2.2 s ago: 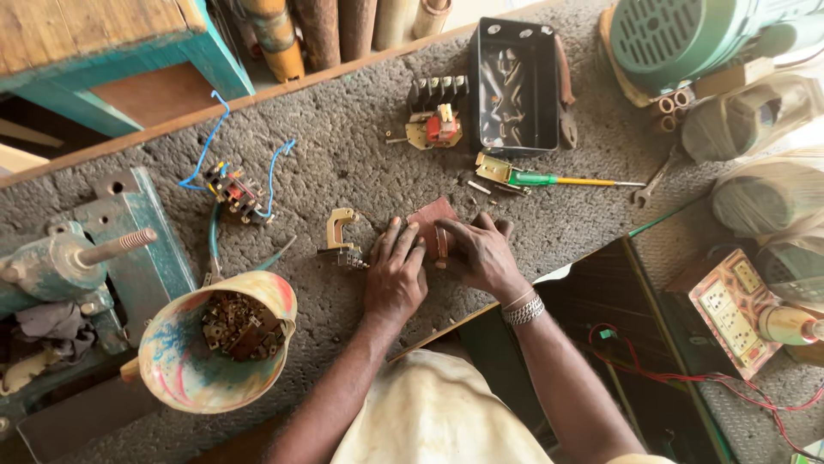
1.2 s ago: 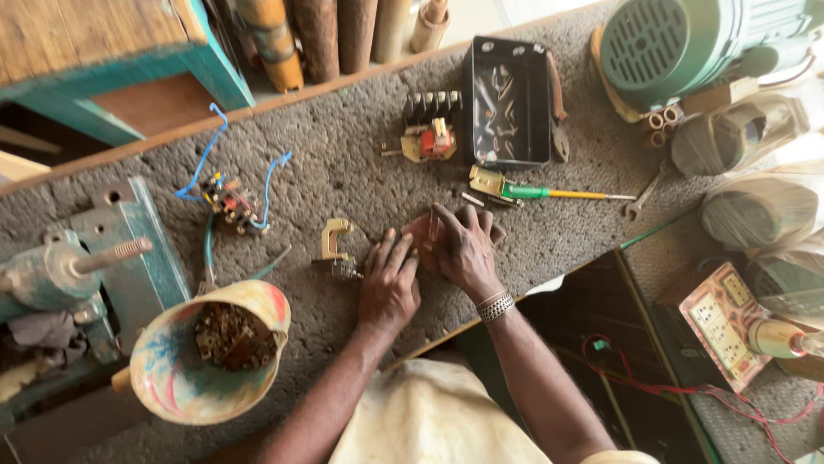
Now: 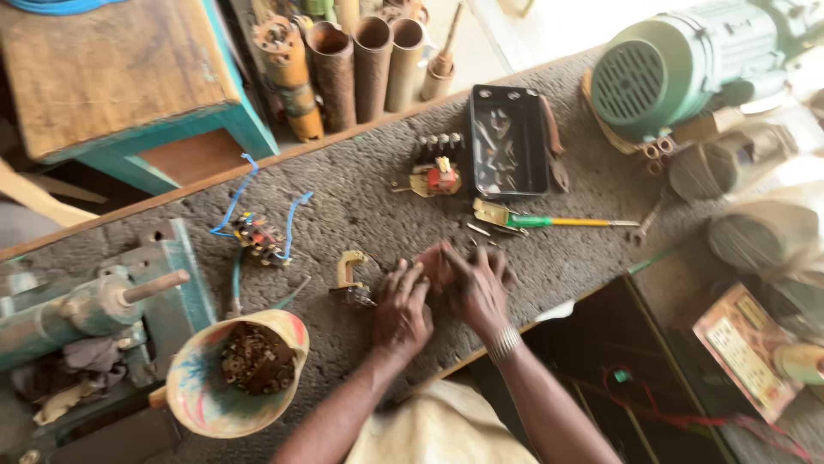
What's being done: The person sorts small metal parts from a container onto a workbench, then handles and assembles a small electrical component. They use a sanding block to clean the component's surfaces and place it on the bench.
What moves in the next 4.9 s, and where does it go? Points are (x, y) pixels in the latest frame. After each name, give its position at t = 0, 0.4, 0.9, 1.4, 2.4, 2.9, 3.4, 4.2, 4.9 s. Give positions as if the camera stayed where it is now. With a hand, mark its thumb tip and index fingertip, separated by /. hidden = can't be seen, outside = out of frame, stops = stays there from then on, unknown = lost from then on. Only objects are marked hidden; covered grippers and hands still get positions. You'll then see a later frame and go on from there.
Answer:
small laminated metal core piece: (445, 271) (437, 270) (434, 271) (437, 262) (434, 248) (435, 242) (431, 247) (432, 248) (504, 274)
left hand: (416, 289)/(421, 273) (412, 290)/(416, 268) (409, 287)/(409, 257) (413, 291)/(411, 255) (415, 288)/(414, 252) (412, 288)/(422, 251) (412, 286)/(420, 254) (410, 291)/(418, 269) (415, 292)/(415, 259)
right hand: (449, 269)/(446, 230) (445, 282)/(441, 244) (443, 279)/(437, 245) (440, 279)/(438, 240) (445, 282)/(440, 239) (444, 272)/(443, 236) (434, 277)/(436, 234) (441, 283)/(437, 239) (514, 286)/(505, 242)

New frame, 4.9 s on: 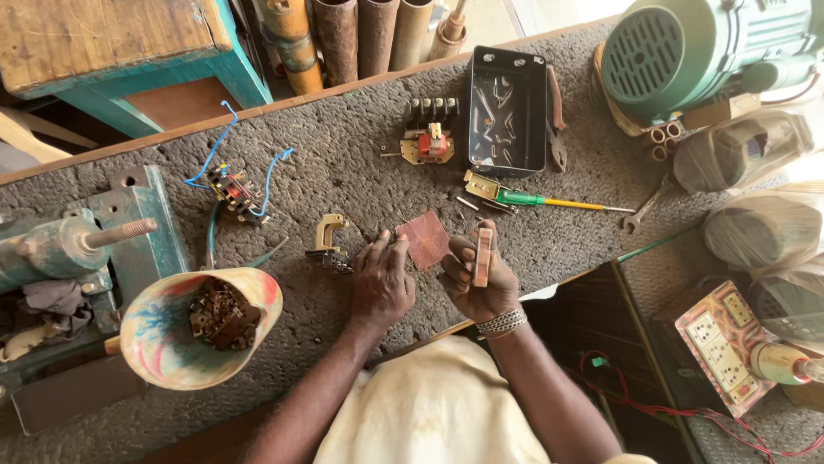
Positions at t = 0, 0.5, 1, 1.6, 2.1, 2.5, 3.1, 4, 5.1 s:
small laminated metal core piece: (483, 256) (472, 241) (426, 238) (421, 254) (423, 255) (412, 223) (408, 231) (427, 239) (415, 233)
left hand: (401, 269)/(402, 237) (404, 266)/(407, 237) (406, 260)/(414, 250) (403, 261)/(412, 258) (405, 266)/(415, 249) (404, 268)/(413, 256) stops
right hand: (492, 269)/(487, 224) (487, 245)/(464, 229) (425, 246)/(423, 231) (424, 244)/(422, 220) (426, 248)/(428, 228) (423, 250)/(430, 229) (422, 246)/(421, 227) (429, 251)/(426, 235) (423, 249)/(421, 229)

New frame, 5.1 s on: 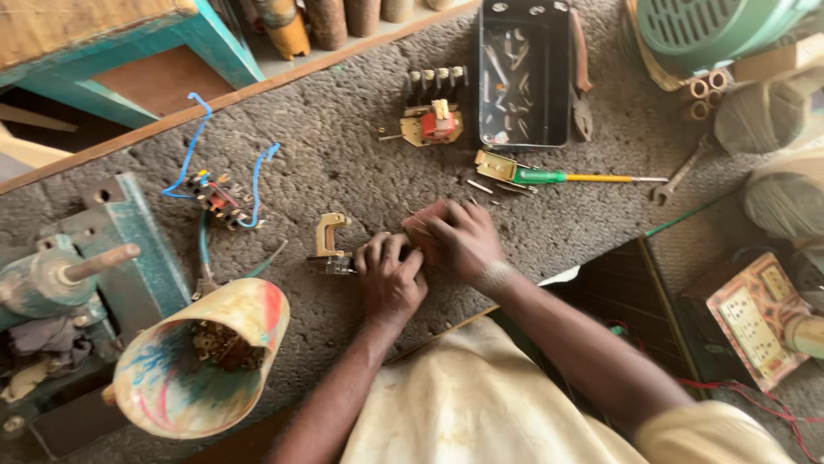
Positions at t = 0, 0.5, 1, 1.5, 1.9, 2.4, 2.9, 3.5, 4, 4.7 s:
small laminated metal core piece: (421, 227) (419, 217) (441, 240) (402, 231) (400, 233) (434, 236) (409, 217) (408, 217) (438, 235) (442, 238)
left hand: (412, 263)/(416, 255) (414, 260)/(416, 253) (408, 266)/(413, 252) (400, 282)/(403, 262) (396, 272)/(401, 258) (403, 258)/(408, 249) (405, 263)/(409, 257) (407, 259)/(410, 253) stops
right hand: (431, 244)/(427, 222) (432, 246)/(431, 221) (439, 249)/(429, 225) (416, 254)/(418, 240) (420, 259)/(413, 236) (433, 243)/(418, 224) (426, 249)/(420, 218) (430, 242)/(421, 218) (433, 246)/(419, 222) (440, 249)/(424, 225)

